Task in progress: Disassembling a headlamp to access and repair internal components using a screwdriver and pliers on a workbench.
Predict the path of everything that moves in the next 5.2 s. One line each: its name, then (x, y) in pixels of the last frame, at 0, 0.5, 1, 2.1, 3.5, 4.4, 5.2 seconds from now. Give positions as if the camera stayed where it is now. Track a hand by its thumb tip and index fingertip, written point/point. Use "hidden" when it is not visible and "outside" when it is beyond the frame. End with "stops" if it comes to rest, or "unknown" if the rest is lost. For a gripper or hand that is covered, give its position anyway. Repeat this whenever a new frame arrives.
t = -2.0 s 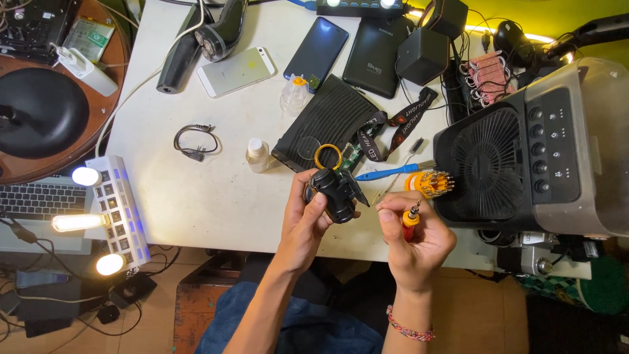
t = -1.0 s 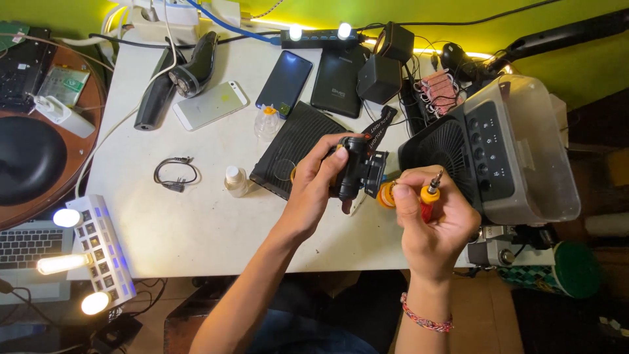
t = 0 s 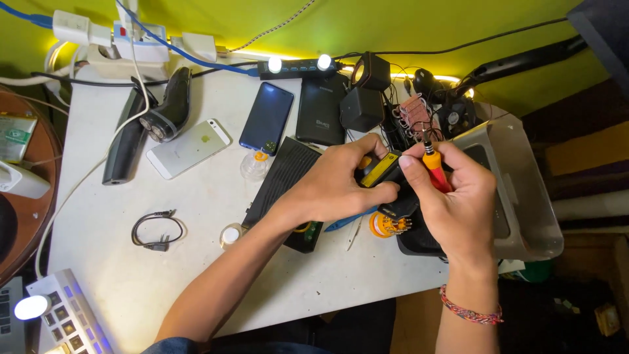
black headlamp body: (381, 175) (382, 178) (380, 165) (375, 161) (368, 158) (364, 152) (367, 152)
red and yellow screwdriver: (433, 167) (431, 176) (434, 167) (434, 184) (424, 184) (409, 194) (415, 207)
left hand: (396, 192)/(382, 170) (398, 197)/(381, 178) (393, 179)/(382, 165) (388, 175)/(375, 158) (377, 173)/(368, 141) (366, 163)/(363, 137) (375, 158)/(360, 139)
right hand: (407, 160)/(410, 156) (404, 169)/(408, 163) (440, 170)/(437, 149) (410, 177)/(415, 164) (398, 173)/(418, 169) (384, 189)/(407, 180) (395, 188)/(390, 192)

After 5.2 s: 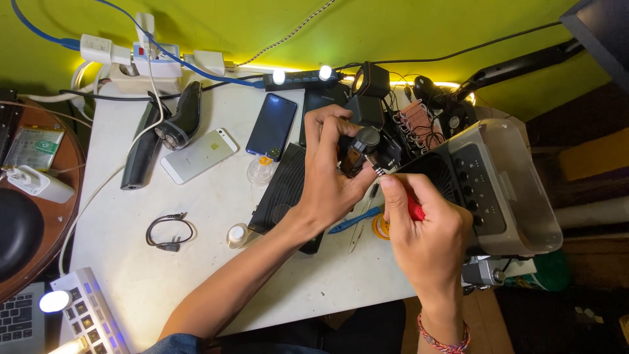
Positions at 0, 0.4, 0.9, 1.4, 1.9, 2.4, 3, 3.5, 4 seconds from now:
black headlamp body: (362, 150) (357, 151) (354, 148) (348, 144) (349, 139) (346, 140) (350, 144) (360, 149) (360, 150)
red and yellow screwdriver: (408, 201) (398, 194) (393, 194) (384, 190) (389, 186) (378, 188) (388, 187) (382, 180) (396, 194)
left hand: (370, 157)/(355, 139) (367, 159)/(353, 137) (365, 156)/(346, 138) (361, 150)/(344, 131) (350, 151)/(344, 131) (338, 155)/(335, 126) (346, 160)/(344, 130) (359, 161)/(352, 133) (358, 163)/(353, 137)
right hand: (387, 183)/(384, 188) (377, 187)/(388, 184) (368, 185)/(386, 180) (364, 181)/(379, 171) (373, 179)/(367, 180) (357, 175)/(376, 171) (365, 182)/(381, 170) (386, 173)/(379, 173) (379, 174)/(372, 178)

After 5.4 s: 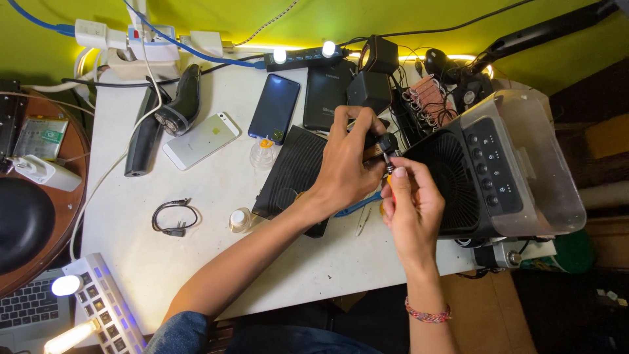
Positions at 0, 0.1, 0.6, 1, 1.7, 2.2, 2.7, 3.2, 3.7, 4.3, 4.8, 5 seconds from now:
black headlamp body: (380, 147) (379, 148) (373, 146) (351, 120) (343, 110) (343, 111) (341, 109) (338, 106) stops
red and yellow screwdriver: (391, 178) (387, 179) (381, 202) (355, 205) (341, 200) (334, 194) (344, 191) (339, 193) (333, 193) (343, 184) (342, 181) (335, 177)
black ribbed router: (294, 175) (294, 175) (294, 175) (294, 175) (294, 175) (288, 179) (290, 175) (284, 163) (282, 152) stops
left hand: (377, 160)/(378, 134) (373, 164)/(376, 136) (366, 161)/(367, 134) (355, 129)/(344, 105) (350, 119)/(337, 96) (351, 121)/(340, 95) (350, 119)/(337, 95) (345, 115)/(333, 91) stops
right hand: (400, 171)/(388, 164) (395, 177)/(383, 168) (371, 197)/(371, 188) (342, 196)/(338, 189) (322, 199)/(322, 184) (316, 189)/(321, 208) (329, 187)/(327, 195) (332, 171)/(330, 186) (327, 166)/(327, 181) (337, 186)/(330, 179) (334, 181)/(328, 179) (335, 183)/(335, 190)

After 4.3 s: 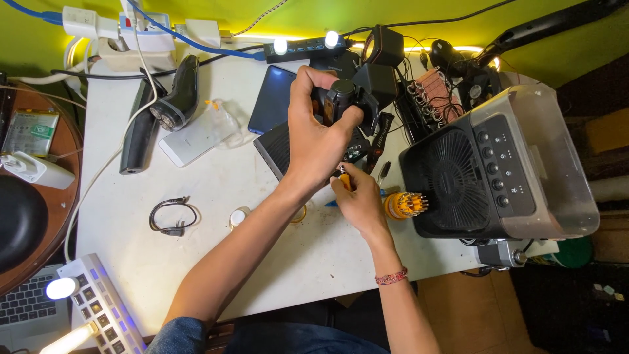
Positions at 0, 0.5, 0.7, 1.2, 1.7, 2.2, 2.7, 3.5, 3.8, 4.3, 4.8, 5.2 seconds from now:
black headlamp body: (343, 101) (344, 101) (344, 101) (343, 100) (345, 102) (346, 103) (348, 103) (348, 105) (348, 105) (351, 105) (382, 168) (366, 149)
red and yellow screwdriver: (345, 181) (344, 178) (338, 175) hidden hidden hidden (339, 175) hidden hidden (362, 179) (382, 204) (401, 187)
left hand: (351, 112)/(339, 87) (352, 112)/(340, 86) (353, 112)/(339, 86) (353, 111)/(339, 85) (352, 113)/(340, 86) (354, 114)/(340, 89) (354, 114)/(342, 88) (360, 115)/(344, 98) (361, 116)/(344, 99) (362, 116)/(346, 99) (384, 183)/(384, 159) (392, 139)/(365, 148)
right hand: (339, 183)/(332, 176) (336, 178)/(330, 177) (338, 180)/(337, 187) (342, 181)/(338, 190) (343, 178)/(336, 189) (343, 178)/(332, 188) (345, 186)/(337, 190) (334, 175)/(334, 187) (335, 175)/(333, 172) (350, 173)/(344, 184) (370, 204)/(373, 203) (382, 173)/(379, 171)

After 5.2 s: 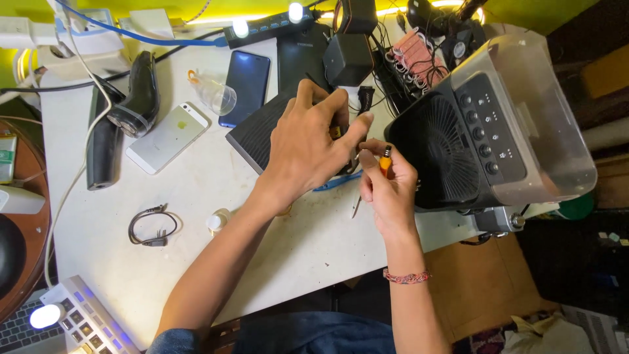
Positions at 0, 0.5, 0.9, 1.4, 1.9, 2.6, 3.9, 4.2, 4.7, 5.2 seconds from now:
black headlamp body: (339, 131) (337, 121) (341, 127) (343, 131) (339, 145) (345, 170) (320, 237) (308, 210) (317, 163) (316, 165)
red and yellow screwdriver: (385, 165) (400, 141) (380, 146) (380, 151) (379, 170) (356, 210) (342, 243) (385, 229) (401, 203) (381, 191)
left hand: (365, 117)/(339, 130) (355, 118)/(356, 124) (362, 129)/(360, 128) (361, 135)/(356, 133) (352, 154)/(346, 152) (365, 147)/(347, 151) (318, 212)/(323, 216) (303, 185)/(317, 190) (307, 146)/(322, 144) (307, 151)/(312, 150)
right hand: (363, 153)/(361, 152) (379, 128)/(377, 121) (360, 136)/(352, 135) (363, 139)/(353, 140) (357, 161)/(350, 167) (327, 212)/(343, 202) (329, 253)/(340, 258) (350, 223)/(379, 234) (362, 183)/(390, 205) (350, 161)/(375, 193)

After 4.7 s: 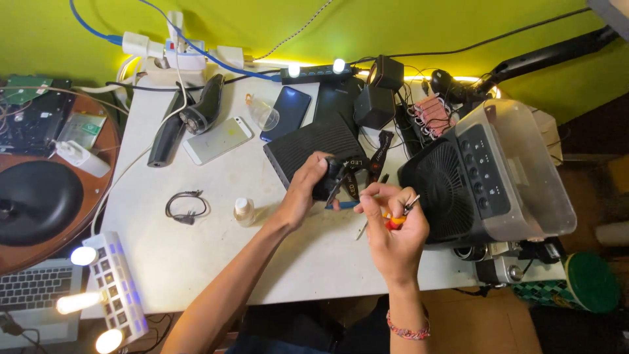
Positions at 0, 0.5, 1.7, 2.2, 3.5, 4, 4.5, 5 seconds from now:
black headlamp body: (332, 179) (330, 180) (327, 185) (317, 181) (328, 199) (322, 202) stops
red and yellow screwdriver: (397, 219) (381, 205) (386, 211) (378, 213) (393, 208) (387, 210) stops
left hand: (326, 161)/(339, 165) (325, 166)/(330, 168) (320, 165)/(336, 173) (309, 157)/(331, 166) (327, 171)/(344, 180) (322, 176)/(341, 185) (320, 174)/(338, 188) (314, 166)/(338, 185)
right hand: (367, 197)/(388, 220) (360, 176)/(376, 205) (366, 187)/(380, 211) (354, 192)/(372, 214) (362, 188)/(390, 208) (350, 201)/(386, 209) (350, 209)/(385, 211) (353, 207)/(388, 210)

